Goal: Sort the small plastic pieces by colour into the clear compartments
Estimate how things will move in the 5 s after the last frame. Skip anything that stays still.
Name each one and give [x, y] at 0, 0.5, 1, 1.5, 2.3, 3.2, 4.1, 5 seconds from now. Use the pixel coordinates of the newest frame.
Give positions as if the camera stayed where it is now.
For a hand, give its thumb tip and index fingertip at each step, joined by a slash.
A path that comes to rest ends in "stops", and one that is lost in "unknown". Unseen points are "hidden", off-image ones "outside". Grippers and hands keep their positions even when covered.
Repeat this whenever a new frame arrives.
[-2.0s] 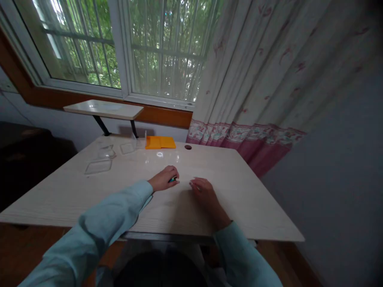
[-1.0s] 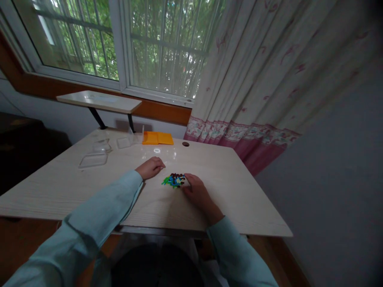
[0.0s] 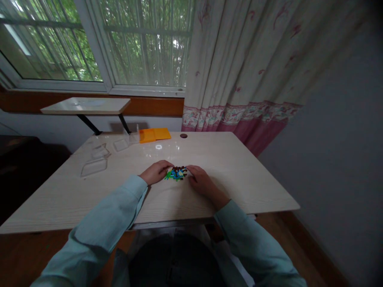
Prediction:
orange hinged plastic box: [155, 135] [155, 135] [155, 135] [155, 135] [155, 134] [195, 146] [195, 145] [199, 147]
clear hinged plastic box: [135, 136] [135, 136] [135, 136] [135, 136] [135, 136] [135, 136] [176, 147] [180, 150]
left hand: [167, 170]/[174, 167] [166, 171]/[172, 168] [176, 181]/[176, 168] [175, 178]/[177, 166] [153, 167]/[157, 163] [139, 148]/[139, 142] [178, 149]/[182, 149] [175, 156]/[178, 155]
right hand: [191, 177]/[185, 168] [185, 182]/[184, 168] [179, 177]/[182, 164] [178, 179]/[178, 168] [156, 143]/[148, 139] [208, 150]/[204, 153] [191, 157]/[191, 156] [192, 159]/[195, 158]

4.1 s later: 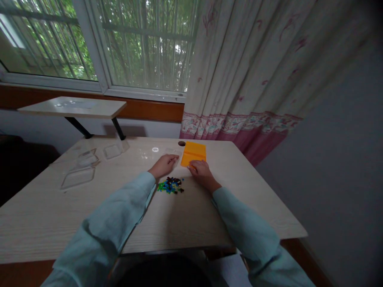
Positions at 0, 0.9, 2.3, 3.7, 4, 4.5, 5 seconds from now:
orange hinged plastic box: [194, 155] [198, 158] [207, 159] stops
clear hinged plastic box: [173, 156] [177, 160] [186, 162] stops
clear hinged plastic box: [115, 149] [115, 149] [131, 149] [168, 160] stops
left hand: [175, 159]/[180, 158] [171, 166]/[175, 165] [137, 160]/[132, 157] [160, 169]/[164, 166] [160, 169]/[163, 167] [144, 165]/[147, 158] [97, 171]/[94, 169]
right hand: [189, 167]/[188, 166] [189, 170]/[193, 168] [194, 169]/[193, 168] [199, 172]/[192, 170] [196, 172]/[193, 170] stops

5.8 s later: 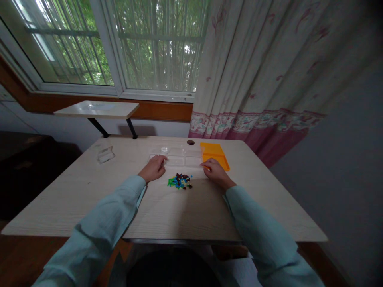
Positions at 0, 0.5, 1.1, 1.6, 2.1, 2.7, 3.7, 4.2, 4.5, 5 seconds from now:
small clear hinged plastic box: [105, 155] [105, 155] [104, 153] [147, 156] [150, 153] stops
left hand: [163, 169]/[167, 161] [170, 167]/[173, 157] [118, 159]/[110, 155] [146, 164]/[148, 154] [154, 164]/[157, 163] stops
right hand: [205, 168]/[201, 165] [209, 168]/[205, 165] [209, 168]/[205, 165] [209, 168]/[205, 165] [210, 167]/[207, 165] [210, 166]/[209, 165] [211, 167]/[209, 165] [211, 166]/[209, 163] [212, 167]/[210, 161] [216, 165]/[213, 158]

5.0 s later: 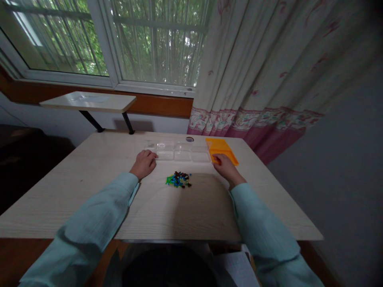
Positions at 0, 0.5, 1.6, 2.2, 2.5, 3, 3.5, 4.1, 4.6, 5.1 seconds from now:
pile of small coloured plastic pieces: [179, 180] [179, 180] [179, 180] [180, 174] [179, 173] [173, 176] stops
small light blue plastic piece: hidden hidden hidden hidden hidden hidden hidden [171, 163] [164, 153] [167, 153]
left hand: [154, 161]/[157, 158] [153, 161]/[156, 159] [180, 189]/[182, 171] [181, 179]/[180, 172] [180, 174]/[181, 168] [170, 169]/[172, 168] [173, 179]/[172, 175] [170, 162]/[169, 164] [162, 155]/[164, 153] [167, 154]/[166, 153]
right hand: [215, 163]/[212, 156] [212, 164]/[208, 161] [186, 186]/[182, 171] [183, 177]/[180, 172] [186, 176]/[183, 170] [179, 171]/[177, 171] [178, 177]/[176, 176] [177, 172]/[175, 171] [177, 172]/[174, 172] [176, 179]/[175, 176]

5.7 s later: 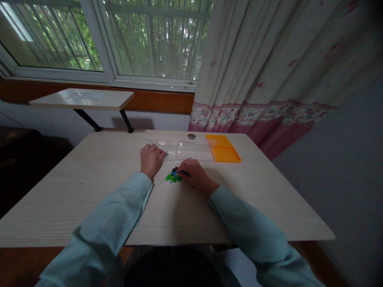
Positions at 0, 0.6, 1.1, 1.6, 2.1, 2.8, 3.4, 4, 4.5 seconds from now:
small light blue plastic piece: hidden [182, 164] [181, 164] [168, 156] [165, 158] hidden hidden hidden hidden
left hand: [166, 153]/[164, 154] [173, 158]/[176, 157] [181, 167]/[180, 164] [169, 156]/[166, 158] [164, 154]/[163, 159] [167, 155]/[166, 160] [167, 155]/[165, 161] [166, 155]/[165, 156] [162, 153]/[163, 152]
right hand: [178, 175]/[177, 173] [184, 162]/[185, 165] [183, 164]/[183, 168] [182, 169]/[182, 170] [182, 173]/[182, 172] [182, 173]/[181, 172] [181, 175]/[181, 173] [183, 168]/[183, 168] [183, 165]/[184, 166]

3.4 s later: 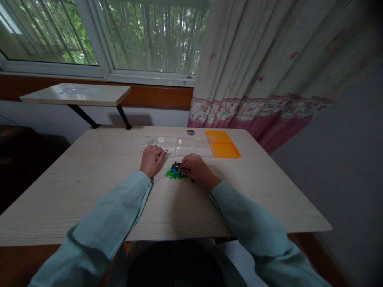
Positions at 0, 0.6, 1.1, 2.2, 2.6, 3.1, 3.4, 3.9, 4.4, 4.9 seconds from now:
small light blue plastic piece: hidden [182, 164] [182, 162] [179, 161] [167, 152] [164, 155] hidden hidden hidden hidden
small light blue plastic piece: hidden hidden hidden hidden hidden hidden [187, 164] [186, 157] [185, 156] [182, 160]
left hand: [166, 152]/[164, 157] [165, 151]/[164, 153] [161, 149]/[162, 148] [176, 161]/[174, 159] [167, 152]/[165, 154] [163, 149]/[162, 153] [163, 149]/[162, 151] [160, 151]/[160, 149] [165, 152]/[167, 149] [180, 164]/[180, 160]
right hand: [181, 171]/[181, 169] [182, 164]/[182, 164] [183, 161]/[183, 163] [184, 159]/[182, 163] [187, 168]/[189, 167] [188, 170]/[190, 169] [188, 165]/[189, 166] [187, 156]/[188, 159] [186, 156]/[187, 158] [183, 161]/[182, 164]

